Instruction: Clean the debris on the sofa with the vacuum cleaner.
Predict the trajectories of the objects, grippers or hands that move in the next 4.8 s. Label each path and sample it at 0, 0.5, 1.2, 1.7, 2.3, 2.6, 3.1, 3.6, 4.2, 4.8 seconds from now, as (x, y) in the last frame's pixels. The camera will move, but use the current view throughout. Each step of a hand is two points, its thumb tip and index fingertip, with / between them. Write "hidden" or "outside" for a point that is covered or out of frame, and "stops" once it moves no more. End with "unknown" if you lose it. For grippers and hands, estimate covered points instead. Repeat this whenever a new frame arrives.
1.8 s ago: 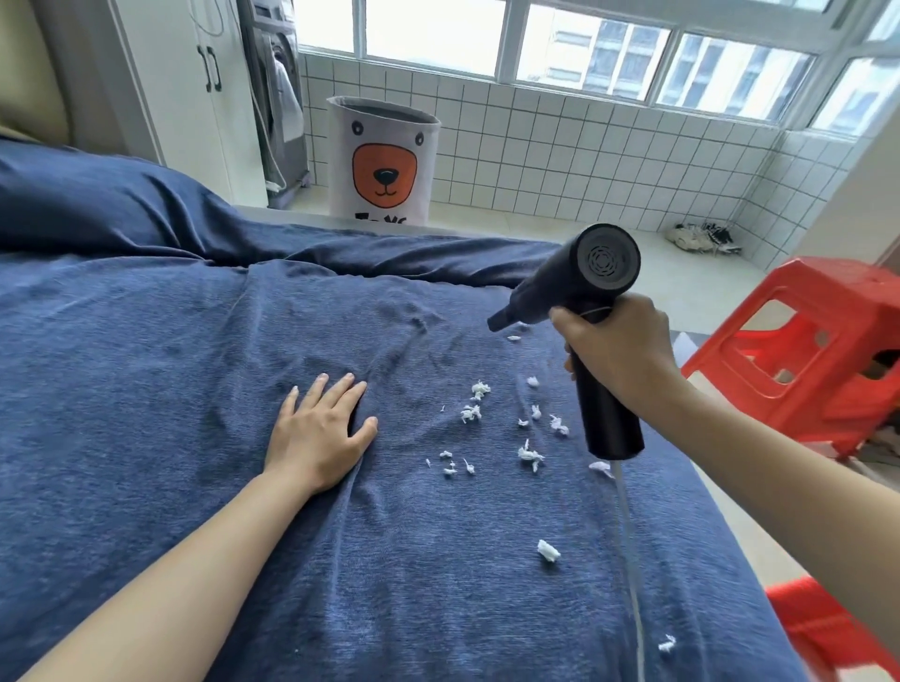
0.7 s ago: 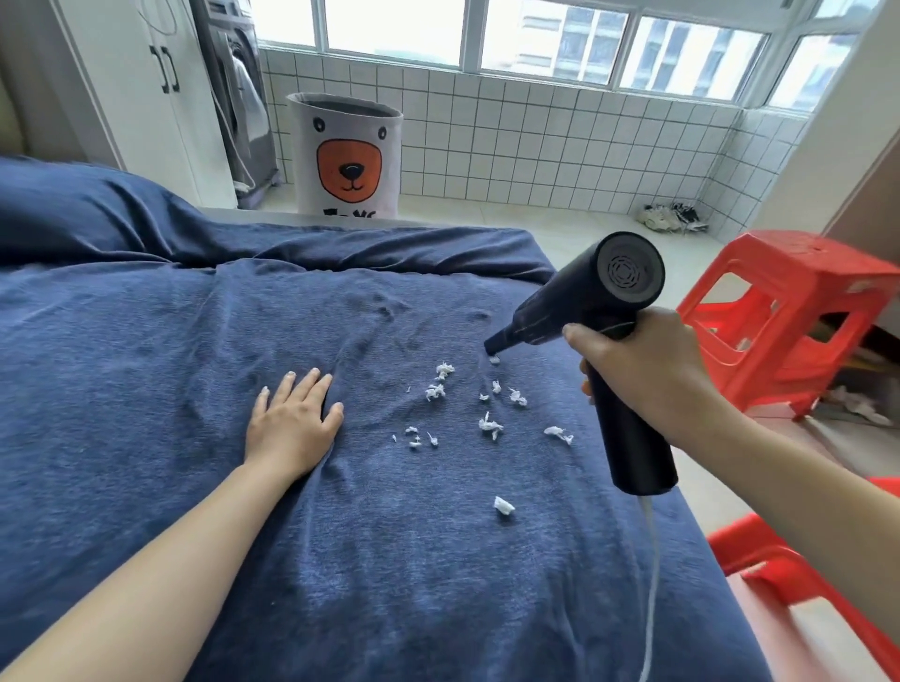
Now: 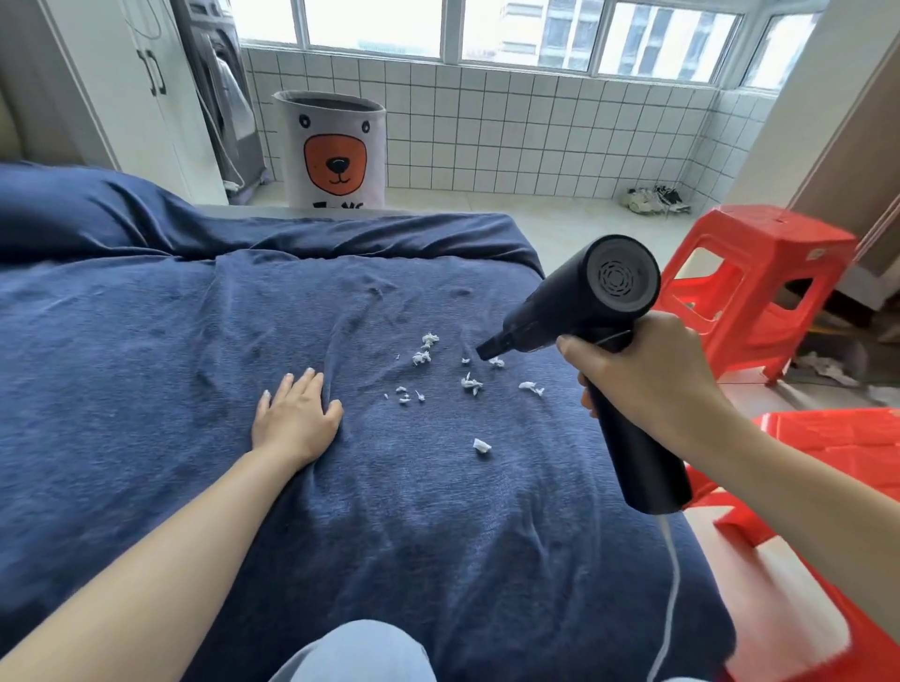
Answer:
black handheld vacuum cleaner: (591, 318) (575, 313) (516, 311) (483, 308) (524, 325) (532, 330) (533, 355) (501, 368) (681, 439) (655, 400)
left hand: (334, 397)/(316, 370) (380, 404)/(367, 376) (373, 409)/(363, 378) (372, 409)/(363, 377) (369, 411)/(360, 379) (367, 413)/(358, 382) (365, 415)/(356, 383) (365, 415)/(357, 384) (416, 417)/(391, 392) (435, 418)/(417, 387)
right hand: (566, 338)/(587, 370) (547, 334)/(568, 367) (492, 333)/(509, 355) (463, 334)/(477, 352) (500, 347)/(524, 382) (508, 352)/(533, 386) (507, 382)/(537, 410) (477, 397)/(504, 427) (653, 481)/(691, 535) (616, 414)/(648, 457)

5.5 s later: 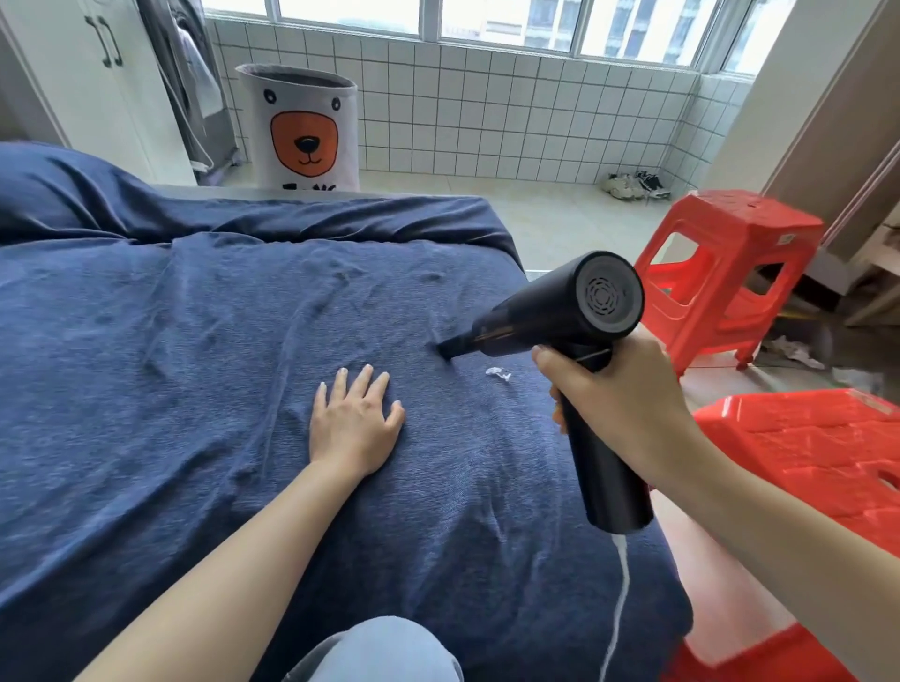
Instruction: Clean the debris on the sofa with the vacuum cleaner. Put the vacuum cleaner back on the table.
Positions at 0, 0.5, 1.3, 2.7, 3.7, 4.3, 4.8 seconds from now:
black handheld vacuum cleaner: (570, 332) (683, 365) (648, 329) hidden hidden hidden hidden
left hand: (397, 398)/(382, 365) (394, 400)/(380, 370) (426, 363)/(416, 329) unknown
right hand: (536, 347)/(554, 377) (636, 384)/(667, 425) (609, 342)/(624, 370) unknown

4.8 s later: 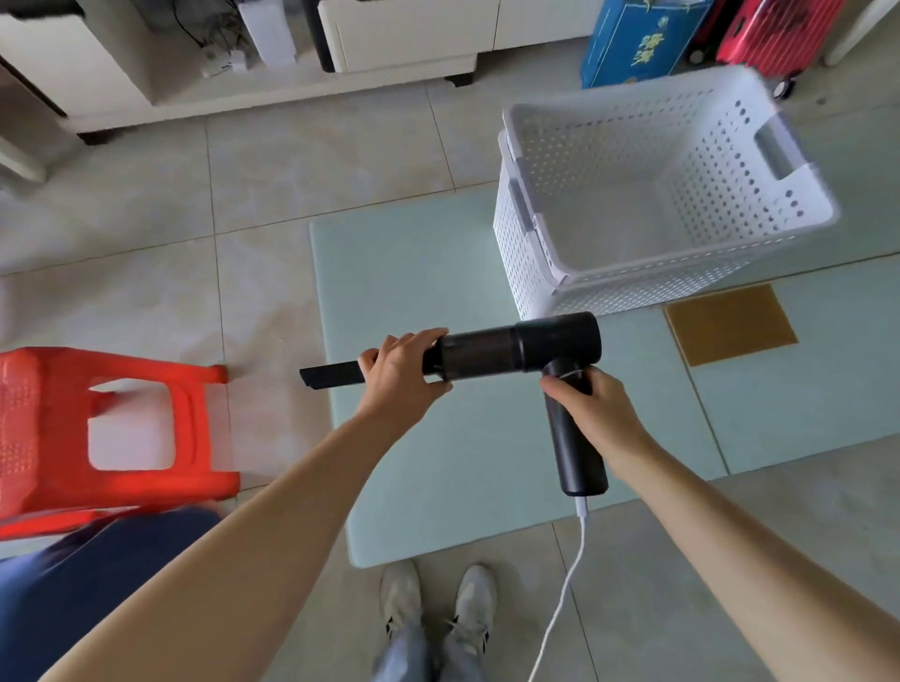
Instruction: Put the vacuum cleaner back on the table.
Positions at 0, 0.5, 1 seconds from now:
black handheld vacuum cleaner: (533, 352) (515, 385) (513, 388)
left hand: (449, 380)/(442, 329) (452, 409)/(449, 373) (449, 408)/(444, 367)
right hand: (539, 381)/(549, 390) (525, 407)/(537, 421) (524, 409)/(544, 423)

